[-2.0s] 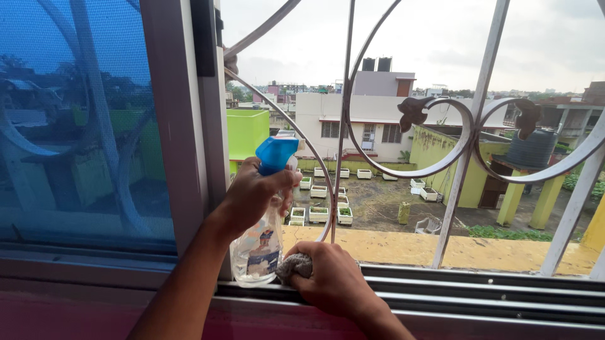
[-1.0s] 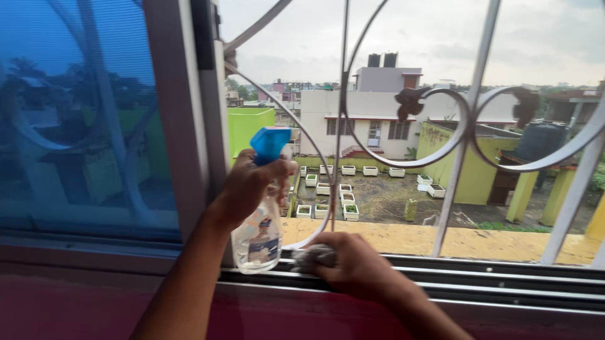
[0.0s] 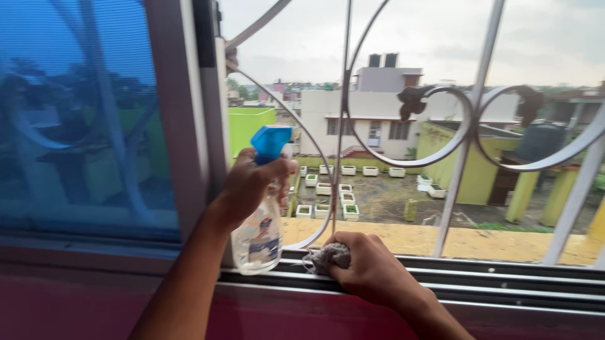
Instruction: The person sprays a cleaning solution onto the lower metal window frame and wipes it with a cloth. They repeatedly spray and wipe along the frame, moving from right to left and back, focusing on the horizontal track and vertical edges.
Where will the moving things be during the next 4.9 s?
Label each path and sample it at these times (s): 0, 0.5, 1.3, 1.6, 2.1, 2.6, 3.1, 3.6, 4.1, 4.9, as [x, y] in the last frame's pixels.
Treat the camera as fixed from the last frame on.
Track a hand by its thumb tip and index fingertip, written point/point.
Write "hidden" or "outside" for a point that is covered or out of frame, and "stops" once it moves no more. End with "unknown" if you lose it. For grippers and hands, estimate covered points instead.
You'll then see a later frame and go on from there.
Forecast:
grey frayed cleaning cloth: [328, 258] [324, 262] [332, 256] [333, 257] [332, 257] [304, 254] [354, 262] [301, 255] [366, 260] [366, 262]
right hand: [328, 267]/[328, 256] [327, 272]/[316, 259] [327, 267]/[323, 253] [326, 266]/[324, 251] [330, 271]/[322, 252] [302, 266]/[296, 253] [346, 274]/[344, 262] [301, 268]/[298, 253] [357, 266]/[357, 250] [364, 274]/[355, 258]

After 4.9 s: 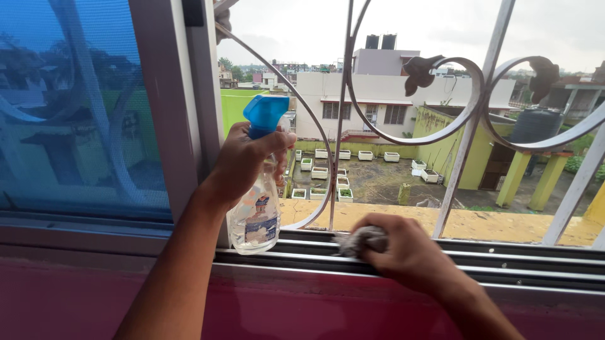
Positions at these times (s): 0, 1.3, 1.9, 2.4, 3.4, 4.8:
clear spray bottle with blue trigger head: [260, 191] [261, 190] [261, 189] [263, 192] [263, 190] [304, 219]
grey frayed cleaning cloth: [363, 241] [309, 234] [322, 226] [319, 234] [321, 227] [399, 228]
left hand: [293, 139]/[287, 150] [292, 140]/[287, 146] [292, 138]/[286, 143] [295, 140]/[289, 147] [294, 139]/[287, 145] [364, 219]/[346, 214]
right hand: [361, 252]/[352, 237] [310, 251]/[314, 226] [322, 239]/[332, 226] [321, 249]/[324, 234] [324, 240]/[327, 217] [397, 235]/[396, 228]

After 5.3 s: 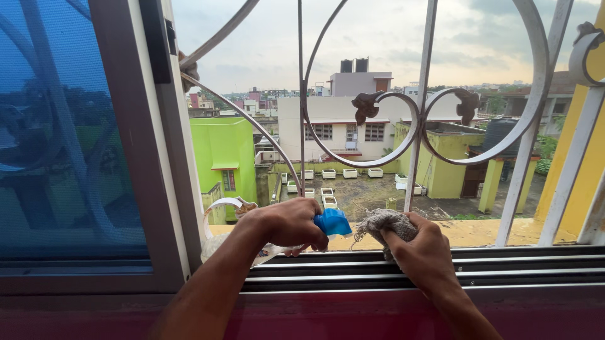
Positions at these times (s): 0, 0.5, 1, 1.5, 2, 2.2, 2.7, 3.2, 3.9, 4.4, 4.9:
clear spray bottle with blue trigger head: [270, 248] [271, 251] [273, 252] [267, 242] [264, 243] [269, 240] [277, 223] [263, 217] stops
grey frayed cleaning cloth: [388, 226] [382, 230] [376, 238] [293, 264] [367, 253] [374, 258] [301, 260] [347, 258] [308, 264] [348, 259] [379, 192]
left hand: [322, 249]/[312, 245] [320, 251]/[311, 248] [323, 253]/[312, 249] [326, 211]/[308, 213] [330, 220]/[312, 220] [331, 212]/[315, 215] [314, 175]/[305, 186] [288, 169]/[287, 180] [288, 172]/[286, 183] [292, 173]/[289, 181] [293, 170]/[291, 180]
right hand: [383, 230]/[389, 227] [375, 236]/[384, 231] [367, 247]/[374, 238] [303, 274]/[296, 262] [376, 267]/[371, 255] [379, 274]/[371, 253] [300, 269]/[295, 258] [353, 268]/[349, 258] [315, 272]/[309, 259] [349, 274]/[349, 254] [375, 199]/[369, 195]

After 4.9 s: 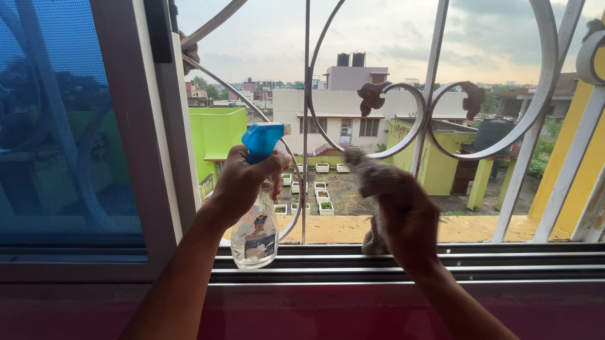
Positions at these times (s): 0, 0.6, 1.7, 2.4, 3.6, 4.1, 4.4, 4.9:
grey frayed cleaning cloth: [376, 184] [342, 235] [312, 246] [322, 247] [376, 245] [371, 243] [305, 247] [387, 246]
right hand: [372, 192]/[366, 187] [347, 230]/[343, 216] [303, 265]/[301, 254] [328, 262]/[320, 251] [389, 258]/[377, 239] [366, 260]/[362, 242] [296, 261]/[289, 248] [393, 260]/[389, 244]

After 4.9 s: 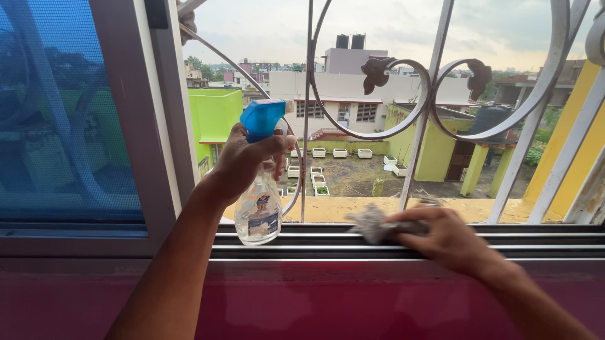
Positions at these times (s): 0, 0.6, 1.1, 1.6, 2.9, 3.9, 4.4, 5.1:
clear spray bottle with blue trigger head: [261, 187] [279, 188] [286, 205] [291, 207] [273, 199] [280, 207] [279, 208] [287, 212]
grey frayed cleaning cloth: [388, 226] [451, 225] [451, 222] [447, 223] [301, 232] [400, 229] [311, 232] [444, 230]
left hand: [290, 143]/[285, 145] [324, 148]/[320, 146] [351, 201]/[333, 197] [351, 205]/[337, 196] [331, 165]/[317, 171] [341, 187]/[321, 186] [341, 191]/[322, 189] [353, 207]/[336, 204]
right hand: [393, 239]/[389, 225] [450, 237]/[450, 223] [451, 232]/[453, 220] [448, 232]/[450, 219] [295, 243]/[291, 227] [398, 240]/[406, 233] [319, 241]/[307, 226] [456, 239]/[450, 231]

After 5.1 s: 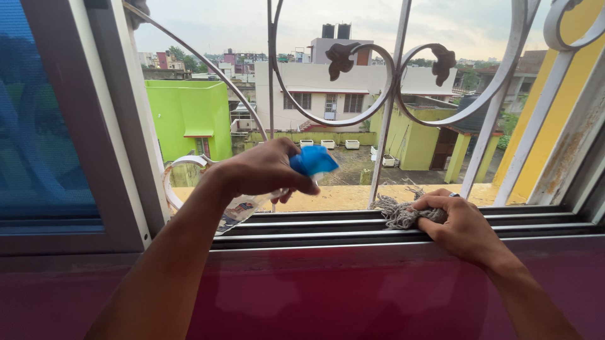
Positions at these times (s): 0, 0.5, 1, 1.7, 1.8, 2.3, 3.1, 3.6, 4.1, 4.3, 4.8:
clear spray bottle with blue trigger head: [249, 200] [260, 205] [259, 208] [258, 203] [256, 207] [250, 202] [260, 197] [280, 208] [279, 208] [269, 199] [274, 197]
grey frayed cleaning cloth: [408, 213] [406, 216] [405, 216] [404, 217] [403, 215] [400, 217] [362, 218] [443, 214] [442, 213] [428, 215] [303, 222]
left hand: [315, 193]/[299, 191] [318, 205]/[305, 199] [314, 209]/[300, 204] [315, 203]/[303, 197] [314, 207]/[301, 202] [314, 193]/[299, 185] [324, 175]/[309, 175] [339, 207]/[322, 203] [339, 205]/[326, 200] [337, 178]/[322, 177] [335, 157]/[316, 168]
right hand: [419, 221]/[414, 214] [416, 225]/[410, 214] [413, 225]/[410, 214] [416, 225]/[410, 215] [413, 224]/[409, 216] [404, 225]/[402, 218] [380, 228]/[373, 229] [453, 221]/[450, 213] [451, 221]/[450, 214] [437, 223]/[430, 218] [303, 232]/[303, 230]

